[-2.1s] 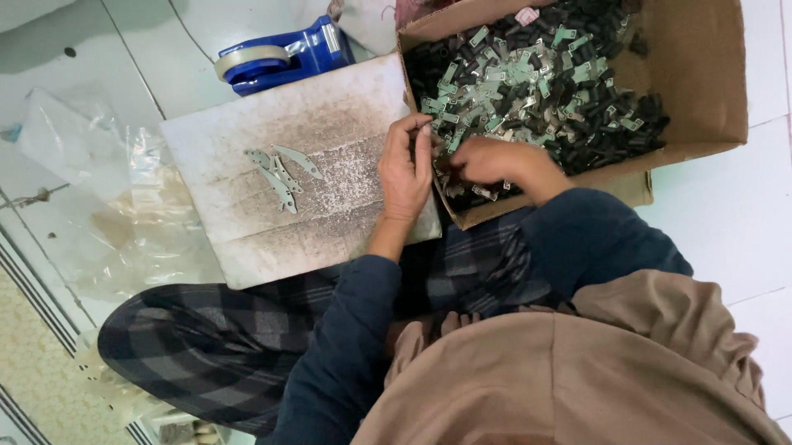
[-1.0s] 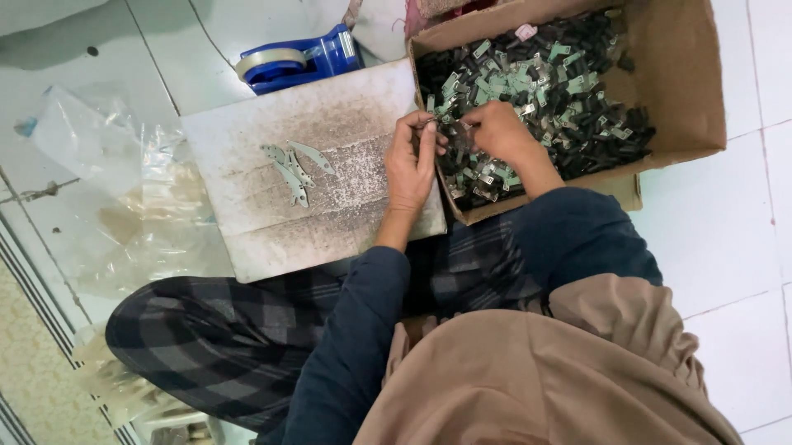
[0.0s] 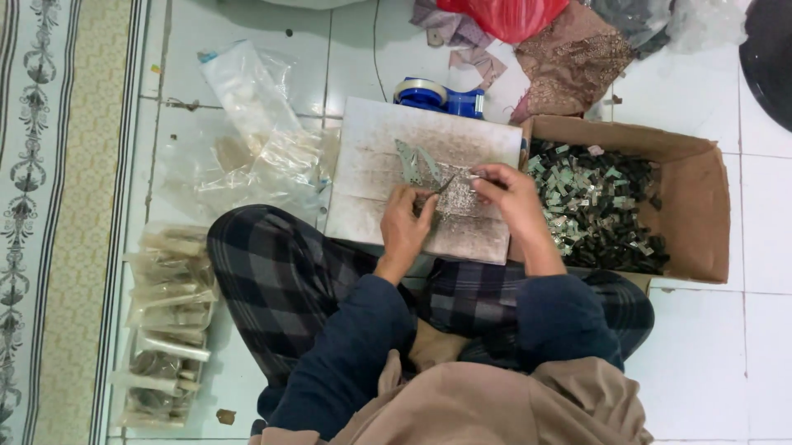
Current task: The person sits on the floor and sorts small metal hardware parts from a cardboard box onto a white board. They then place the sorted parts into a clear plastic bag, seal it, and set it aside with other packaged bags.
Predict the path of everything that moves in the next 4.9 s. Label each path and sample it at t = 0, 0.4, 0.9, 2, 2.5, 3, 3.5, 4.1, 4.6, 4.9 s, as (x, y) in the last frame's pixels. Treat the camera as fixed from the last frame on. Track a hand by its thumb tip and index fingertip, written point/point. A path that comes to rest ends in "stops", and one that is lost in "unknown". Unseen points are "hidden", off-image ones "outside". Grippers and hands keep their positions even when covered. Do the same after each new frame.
handful of small metal clips: hidden hidden hidden (542, 171) (565, 171) stops
few small shiny metal clips: (473, 176) (443, 171) (433, 171) stops
left hand: (435, 197)/(429, 197) (403, 191)/(406, 183) (537, 181)/(544, 175) (542, 168)/(546, 153) (557, 163)/(559, 150) (563, 155)/(568, 159) (566, 151)/(572, 155) stops
right hand: (473, 185)/(475, 169) (457, 176)/(452, 167) (596, 167)/(598, 160) (549, 178)/(543, 167) (581, 171)/(581, 153) (585, 168)/(581, 155) (540, 197)/(537, 194) (530, 196)/(545, 177) (528, 203)/(534, 200) (527, 212)/(533, 208)

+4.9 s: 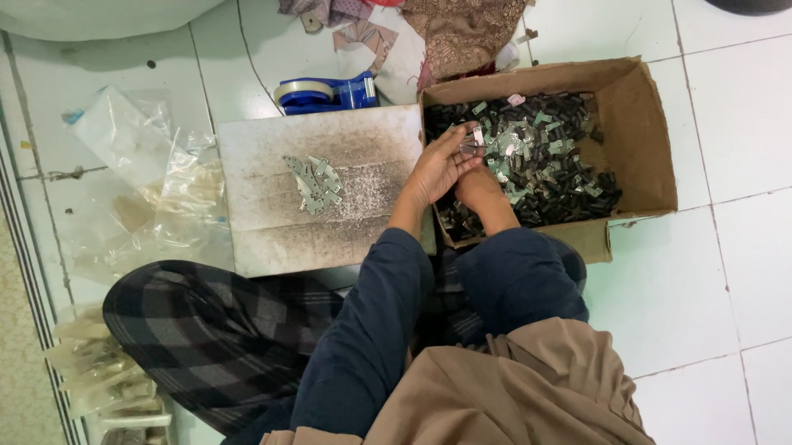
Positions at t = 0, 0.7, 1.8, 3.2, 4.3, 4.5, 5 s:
small clear yellowish plastic bag: (194, 189) (194, 189) (194, 189) (194, 189) (193, 201) (153, 196) (85, 254)
handful of small metal clips: (473, 142) (476, 144) (450, 163) hidden hidden hidden hidden
left hand: (463, 127)/(474, 123) (467, 129)/(477, 125) (444, 158)/(447, 143) (224, 163)/(227, 157) (212, 175)/(221, 175) (150, 169)/(159, 161) (64, 249)/(77, 223)
right hand: (457, 191)/(465, 184) (495, 141)/(502, 127) (456, 152)/(453, 142) (232, 241)/(218, 237) (241, 239)/(225, 238) (244, 238)/(226, 236) (122, 251)/(111, 196)

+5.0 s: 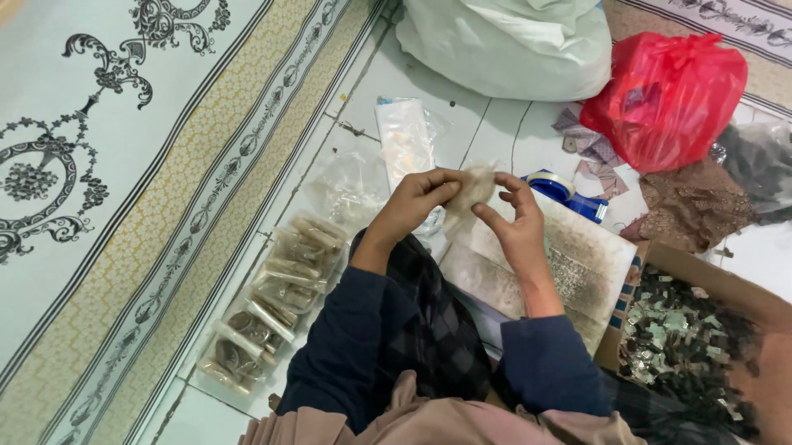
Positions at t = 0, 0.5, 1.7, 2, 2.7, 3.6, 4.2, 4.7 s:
small clear yellowish plastic bag: (469, 195) (497, 209) (497, 219) (505, 227) (489, 218) (508, 221) (540, 218) (592, 233)
left hand: (455, 185)/(468, 176) (437, 155)/(413, 127) (484, 195)/(489, 186) (487, 211)/(496, 197) (478, 206)/(485, 191) (487, 207)/(496, 192) (527, 204)/(539, 184) (580, 217)/(596, 197)
right hand: (472, 206)/(495, 174) (517, 213)/(525, 209) (517, 226)/(527, 224) (513, 241)/(520, 241) (506, 199)/(512, 191) (522, 206)/(522, 196) (524, 229)/(527, 223) (593, 245)/(603, 236)

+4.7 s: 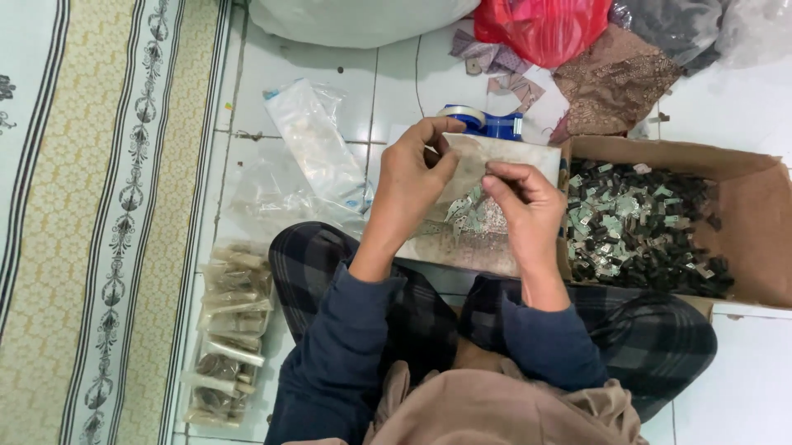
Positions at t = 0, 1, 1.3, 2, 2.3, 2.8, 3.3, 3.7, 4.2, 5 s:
small clear yellowish plastic bag: (463, 171) (445, 170) (445, 178) (440, 179) (438, 182) (433, 172) (446, 169) (451, 175) (441, 163) (452, 172)
left hand: (451, 157)/(459, 129) (434, 153)/(442, 125) (428, 164)/(435, 140) (423, 167)/(429, 143) (420, 169)/(426, 144) (411, 153)/(415, 128) (428, 152)/(434, 124) (432, 160)/(439, 137) (420, 144)/(427, 113) (432, 158)/(440, 133)
right hand: (482, 178)/(489, 165) (426, 224)/(427, 213) (426, 233)/(431, 226) (433, 224)/(439, 212) (457, 208)/(463, 199) (475, 155)/(480, 146) (462, 206)/(462, 199) (524, 150)/(513, 146) (482, 169)/(477, 161) (522, 174)/(522, 167)

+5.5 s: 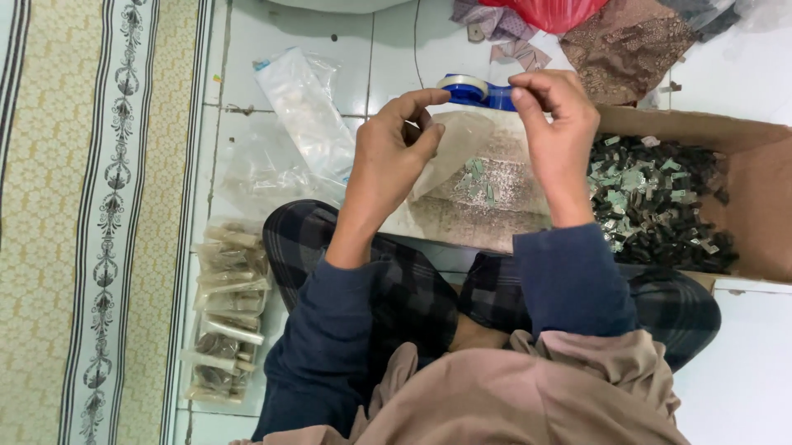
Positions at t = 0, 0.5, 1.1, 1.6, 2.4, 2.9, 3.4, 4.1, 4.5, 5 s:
left hand: (438, 127)/(447, 96) (428, 136)/(437, 109) (437, 133)/(446, 106) (438, 125)/(447, 95) (439, 122)/(447, 88) (440, 130)/(451, 96) (433, 132)/(440, 103) (443, 133)/(450, 102) (435, 133)/(442, 104) (444, 129)/(452, 100)
right hand: (516, 90)/(515, 81) (467, 152)/(467, 144) (543, 123)/(547, 114) (495, 113)/(497, 96) (473, 185)/(478, 179) (471, 195)/(475, 183) (469, 195)/(474, 184) (468, 194)/(472, 182) (479, 182)/(476, 168) (497, 114)/(486, 93)

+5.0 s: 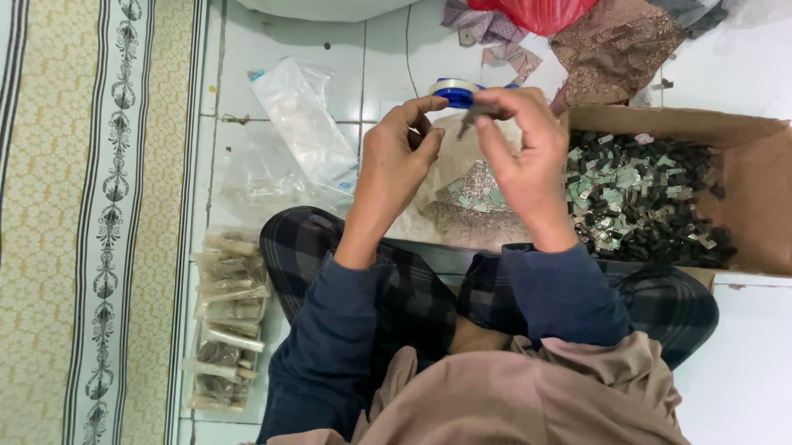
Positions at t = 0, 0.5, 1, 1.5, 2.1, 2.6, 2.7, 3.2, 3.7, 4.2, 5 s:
small clear yellowish plastic bag: (450, 153) (442, 153) (450, 153) (455, 153) (436, 158) (456, 145) (461, 143) (454, 137) (451, 142) (450, 148) (455, 149)
small metal clip: hidden hidden hidden (488, 132) (446, 142) hidden hidden hidden hidden hidden hidden
small metal clip: hidden hidden hidden hidden hidden (499, 130) (481, 130) hidden hidden hidden hidden
left hand: (434, 132)/(441, 103) (431, 134)/(438, 99) (430, 134)/(439, 102) (433, 132)/(440, 104) (419, 130)/(428, 102) (431, 132)/(450, 123) (437, 129)/(455, 111) (423, 130)/(444, 116) (421, 139)/(438, 114) (420, 144)/(436, 117) (427, 142)/(443, 113)
right hand: (486, 116)/(474, 96) (452, 194)/(447, 185) (461, 192)/(455, 185) (485, 138)/(494, 119) (446, 138)/(469, 150) (505, 126)/(509, 134) (489, 122)/(492, 126) (488, 181)/(490, 170) (472, 209)/(475, 204) (474, 211)/(475, 207) (491, 185)/(493, 180)

